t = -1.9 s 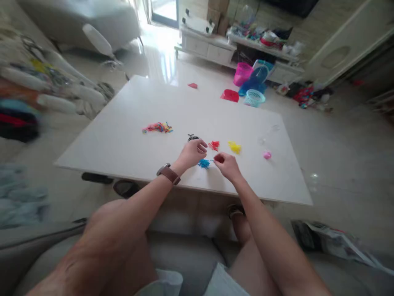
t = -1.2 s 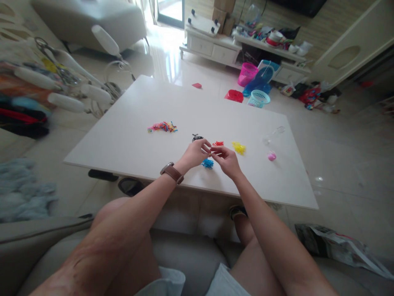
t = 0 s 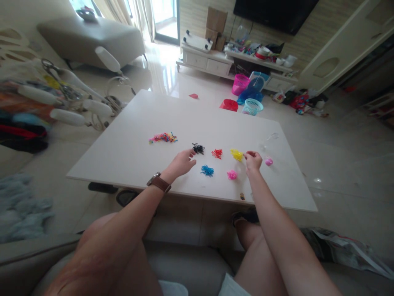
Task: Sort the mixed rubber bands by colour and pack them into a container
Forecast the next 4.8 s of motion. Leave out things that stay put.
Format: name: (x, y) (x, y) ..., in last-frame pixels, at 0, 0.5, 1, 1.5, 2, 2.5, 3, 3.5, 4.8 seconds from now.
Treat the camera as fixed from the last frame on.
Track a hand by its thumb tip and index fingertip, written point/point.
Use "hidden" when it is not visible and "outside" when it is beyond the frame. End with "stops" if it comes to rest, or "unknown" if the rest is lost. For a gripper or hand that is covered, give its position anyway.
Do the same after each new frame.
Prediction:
red rubber band: hidden hidden hidden hidden hidden (213, 153) (218, 155) (223, 153) (210, 160)
left hand: (195, 161)/(196, 157) (179, 153)/(174, 147) (175, 148)/(169, 142) (167, 138)/(166, 138) (193, 144)/(191, 144) (214, 155)/(214, 154) (219, 154)/(215, 154) (214, 150)/(211, 150) (212, 150)/(208, 151)
right hand: (245, 153)/(248, 153) (235, 163)/(235, 159) (227, 163)/(225, 161) (226, 162)/(223, 162) (217, 164)/(215, 164) (214, 154)/(212, 150) (220, 155)/(217, 155) (225, 153)/(224, 154) (208, 164)/(207, 162)

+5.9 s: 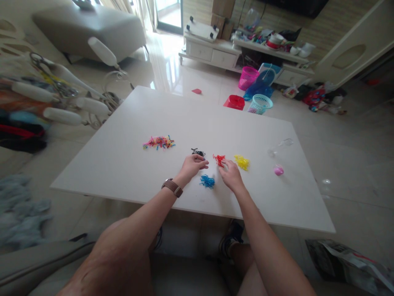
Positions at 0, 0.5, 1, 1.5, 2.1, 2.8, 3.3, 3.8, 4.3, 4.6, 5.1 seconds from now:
left hand: (212, 161)/(204, 161) (208, 166)/(208, 166) (206, 177)/(208, 176) (200, 169)/(201, 167) (173, 160)/(167, 149) (174, 156)/(169, 152) (181, 151)/(178, 142) (211, 170)/(216, 164) (215, 171)/(216, 169) (214, 169)/(212, 167) (211, 165)/(209, 163)
right hand: (221, 168)/(219, 162) (225, 165)/(224, 161) (224, 168)/(222, 166) (222, 170)/(221, 168) (224, 170)/(222, 169) (222, 171)/(220, 171) (221, 172)/(219, 171) (221, 163)/(220, 158) (216, 167)/(217, 166) (213, 171)/(217, 170) (223, 168)/(223, 168)

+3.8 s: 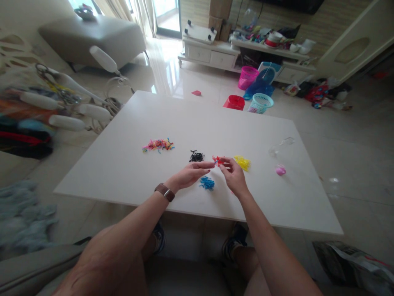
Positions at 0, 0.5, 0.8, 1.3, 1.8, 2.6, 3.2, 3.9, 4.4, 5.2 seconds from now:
red rubber band: (215, 164) (215, 169) (214, 169) (221, 168) (224, 161) hidden hidden hidden hidden hidden
left hand: (209, 172)/(215, 166) (214, 172)/(215, 170) (212, 171)/(211, 169) (210, 167)/(208, 165) (209, 166)/(208, 164) (210, 166)/(205, 165) (211, 165)/(206, 165) (201, 159)/(199, 160) (171, 153)/(168, 151) (173, 157)/(169, 147)
right hand: (220, 165)/(219, 159) (214, 169)/(216, 168) (212, 173)/(216, 171) (223, 169)/(223, 169) (225, 160)/(227, 159) (216, 173)/(217, 173) (214, 172)/(212, 172) (235, 173)/(233, 173) (238, 181)/(234, 179) (234, 178)/(232, 178)

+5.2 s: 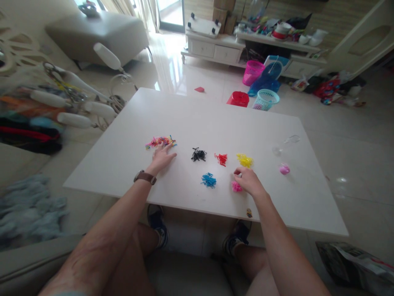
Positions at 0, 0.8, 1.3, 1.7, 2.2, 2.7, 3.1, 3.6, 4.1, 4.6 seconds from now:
small bunch of mixed rubber bands: hidden (164, 144) (162, 144) (162, 147) (162, 148) (184, 150) (214, 166) stops
yellow rubber band: hidden hidden hidden hidden hidden hidden hidden (215, 171) (238, 161) (251, 162)
left hand: (176, 154)/(171, 144) (166, 141)/(163, 143) (160, 142)/(157, 141) (158, 145)/(159, 142) (162, 147)/(159, 143) (183, 149)/(182, 146) (212, 166)/(213, 163) (215, 168)/(216, 167) (212, 168)/(213, 166) (210, 165)/(211, 163)
right hand: (236, 176)/(234, 176) (233, 175)/(231, 175) (230, 176)/(229, 178) (228, 177)/(228, 180) (228, 177)/(226, 180) (226, 175)/(225, 178) (217, 169)/(216, 169) (217, 171)/(217, 173) (237, 161)/(239, 163) (256, 158)/(259, 159)

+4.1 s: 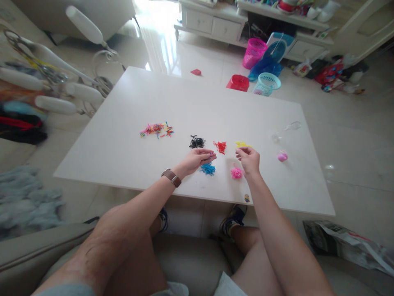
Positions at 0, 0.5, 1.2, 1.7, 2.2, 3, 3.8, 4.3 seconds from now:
yellow rubber band: (238, 149) (250, 150) hidden hidden hidden hidden hidden hidden
pink rubber band: hidden hidden (215, 159) (221, 155) (236, 167) hidden hidden hidden
left hand: (211, 155)/(212, 153) (209, 153)/(210, 151) (216, 158)/(215, 156) (215, 158)/(214, 156) (214, 157)/(213, 157) (214, 157)/(213, 157) (214, 158)/(214, 157) (217, 161)/(216, 159)
right hand: (237, 149)/(239, 150) (255, 145)/(258, 146) (215, 159)/(213, 158) (223, 154)/(222, 154) (236, 166)/(240, 171) (239, 160)/(236, 159) (223, 159)/(221, 159) (217, 163)/(214, 163)

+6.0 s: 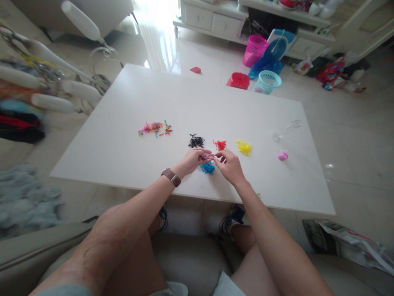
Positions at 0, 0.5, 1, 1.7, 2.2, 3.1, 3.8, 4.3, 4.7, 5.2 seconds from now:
pink rubber band: hidden hidden (215, 160) (236, 165) hidden hidden hidden hidden hidden hidden
left hand: (206, 157)/(211, 152) (215, 160)/(216, 158) (214, 160)/(215, 157) (211, 159)/(213, 157) (210, 159)/(213, 156) (212, 159)/(214, 157) (210, 162)/(215, 157) stops
right hand: (215, 159)/(214, 159) (214, 160)/(207, 158) (216, 158)/(213, 159) (239, 165)/(237, 165) (241, 165)/(235, 163) (217, 162)/(215, 160) (214, 165)/(211, 165) (214, 166)/(212, 168) (217, 163)/(214, 165) (242, 160)/(240, 159)

